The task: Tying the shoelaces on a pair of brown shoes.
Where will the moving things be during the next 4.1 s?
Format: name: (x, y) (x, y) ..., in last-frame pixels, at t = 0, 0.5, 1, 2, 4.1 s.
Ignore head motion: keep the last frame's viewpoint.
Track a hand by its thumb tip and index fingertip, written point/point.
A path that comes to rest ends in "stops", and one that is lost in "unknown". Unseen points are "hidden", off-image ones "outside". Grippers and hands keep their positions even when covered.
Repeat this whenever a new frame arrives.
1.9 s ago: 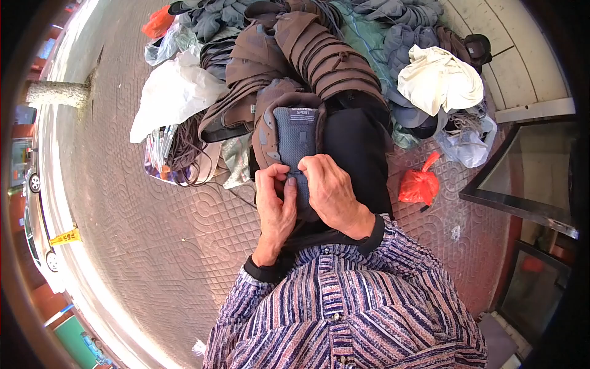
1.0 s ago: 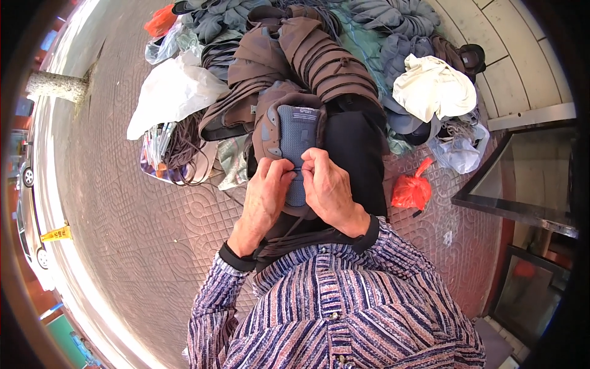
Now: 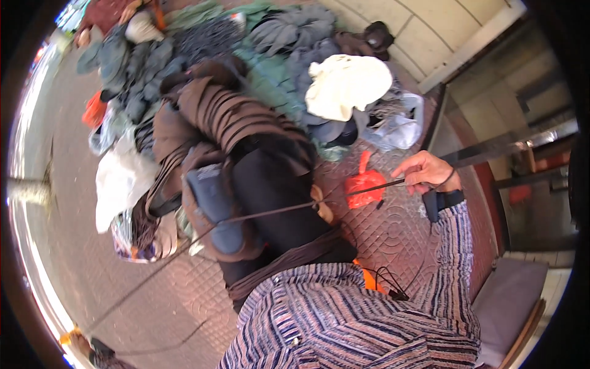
brown shoelace: (230, 220) (233, 216) (247, 213) (235, 215) (214, 222)
left hand: (172, 196)/(169, 181) (142, 178)/(148, 160) (128, 235)/(132, 222) (228, 208)/(231, 210) (211, 229)/(208, 229)
right hand: (404, 182)/(391, 178) (452, 163)/(443, 148) (321, 160)/(315, 154) (247, 218)/(250, 218) (224, 220)/(217, 216)

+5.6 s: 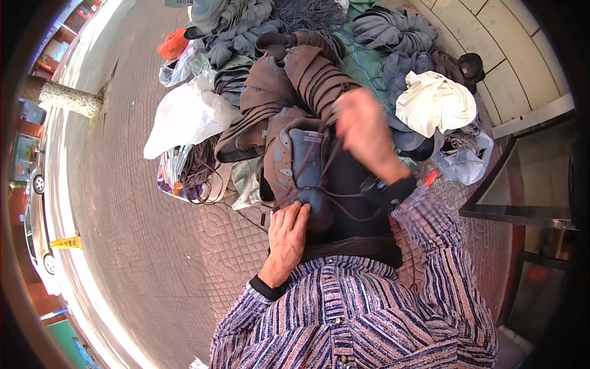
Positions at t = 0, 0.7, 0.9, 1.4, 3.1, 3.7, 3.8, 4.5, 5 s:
brown shoe upper with blue-grey tongue: (301, 170) (320, 207) (320, 207) (320, 207) (320, 207) (289, 167) stops
brown shoelace: (316, 187) (329, 129) (333, 129) (329, 136) (318, 185) (281, 187) (280, 188) (293, 190) (292, 186)
left hand: (300, 222)/(304, 206) (330, 141)/(335, 142) (335, 145)/(339, 147) (333, 152)/(332, 155) (196, 161)/(211, 169) (278, 198)/(266, 193) (280, 198)/(266, 191) (281, 194)/(276, 194) (289, 189)/(284, 195)
right hand: (328, 114)/(329, 112) (340, 125)/(339, 116) (333, 135)/(328, 130) (330, 139)/(325, 141) (545, 131)/(540, 137) (297, 193)/(291, 183) (297, 191)/(290, 179) (314, 190)/(311, 183) (307, 185)/(301, 176)

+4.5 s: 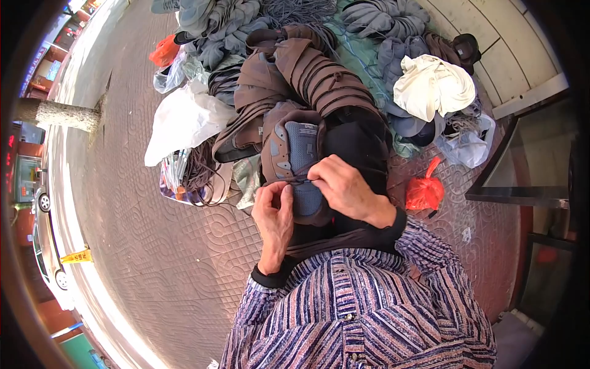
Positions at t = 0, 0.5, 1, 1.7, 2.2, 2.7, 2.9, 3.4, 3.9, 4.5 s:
left hand: (286, 186)/(281, 187) (293, 180)/(289, 186) (295, 189)/(292, 190) (284, 184)/(287, 189) (289, 188)/(295, 197) (286, 190)/(284, 181) (290, 192)/(279, 176) (296, 192)/(277, 179) (292, 191)/(274, 178) (265, 188)/(264, 180)
right hand: (319, 180)/(315, 173) (311, 175)/(304, 166) (306, 177)/(299, 169) (300, 173)/(297, 168) (313, 158)/(308, 158) (309, 189)/(302, 180) (302, 184)/(295, 172) (307, 185)/(300, 172) (319, 184)/(312, 171) (333, 165)/(330, 161)

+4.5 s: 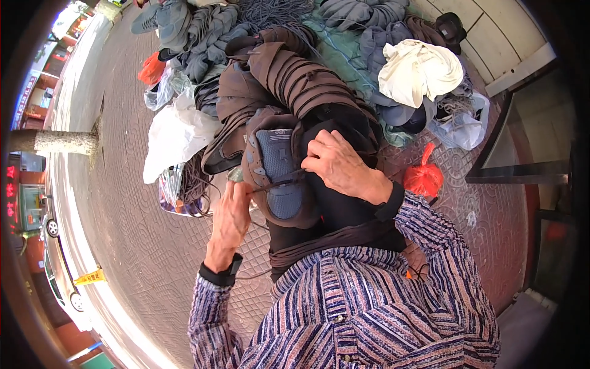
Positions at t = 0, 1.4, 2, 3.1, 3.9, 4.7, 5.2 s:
brown shoe upper with blue-grey tongue: (280, 169) (282, 170) (291, 159) (291, 159) (278, 158) (277, 168) (275, 172)
brown shoelace: (281, 181) (278, 175) (379, 151) (296, 185) (288, 185) (265, 162) (259, 173)
left hand: (251, 196)/(249, 188) (264, 145)/(264, 128) (335, 163)/(331, 167) (311, 236)/(319, 226) (285, 169)/(290, 175) (247, 147)/(243, 146) (91, 198)/(90, 198)
right hand: (315, 167)/(311, 163) (285, 148)/(278, 134) (457, 144)/(457, 139) (396, 123)/(394, 119) (302, 179)/(303, 178) (283, 188)/(290, 178) (301, 180)/(296, 174)

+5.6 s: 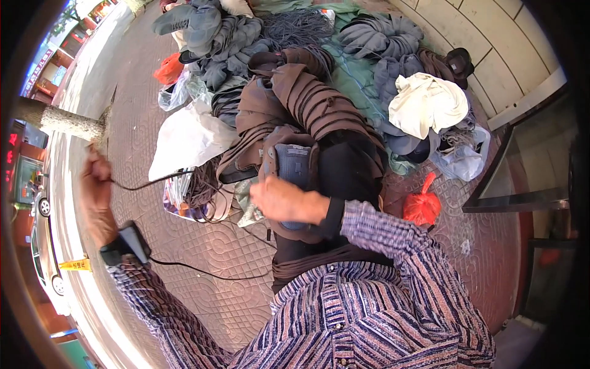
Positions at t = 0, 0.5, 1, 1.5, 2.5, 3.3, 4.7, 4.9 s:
brown shoelace: (175, 175) (283, 189) (283, 190) (283, 188) (314, 169) (301, 173) (307, 179) (308, 178)
left hand: (99, 153)/(104, 137) (273, 187)/(273, 188) (277, 188)/(273, 186) (277, 186)/(278, 192) (267, 190)/(276, 182) (271, 172)/(272, 158) (304, 172)/(303, 168) (306, 176)/(305, 169)
right hand: (256, 203)/(266, 204) (293, 173)/(289, 170) (293, 188)/(282, 181) (290, 182)/(287, 185) (415, 129)/(411, 126) (425, 135)/(421, 133) (322, 175)/(322, 173) (324, 177)/(324, 171)

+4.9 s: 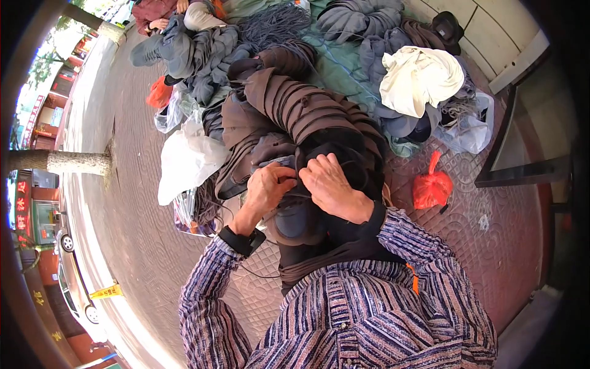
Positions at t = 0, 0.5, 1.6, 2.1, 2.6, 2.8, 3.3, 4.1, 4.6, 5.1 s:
brown shoe upper with blue-grey tongue: (290, 194) (285, 191) (275, 198) (280, 193) (279, 194) (277, 193) (272, 200) (286, 188) (281, 191) (290, 193)
brown shoelace: (295, 186) (282, 183) (174, 139) (304, 168) (288, 190) (288, 190) (279, 191) (282, 185) (278, 195) (248, 193)
left hand: (293, 184)/(292, 177) (269, 168)/(269, 170) (98, 133)/(115, 114) (273, 160)/(275, 159) (279, 162)/(286, 164) (282, 161)/(288, 162) (274, 170)/(284, 158) (238, 189)/(235, 182) (266, 185)/(261, 187) (227, 201)/(228, 203)
right hand: (311, 182)/(309, 177) (303, 201)/(310, 196) (219, 157)/(211, 149) (387, 99)/(375, 92) (298, 180)/(299, 178) (295, 182)/(297, 179) (280, 187)/(281, 181) (306, 173)/(305, 171) (291, 182)/(292, 180) (267, 184)/(266, 179)

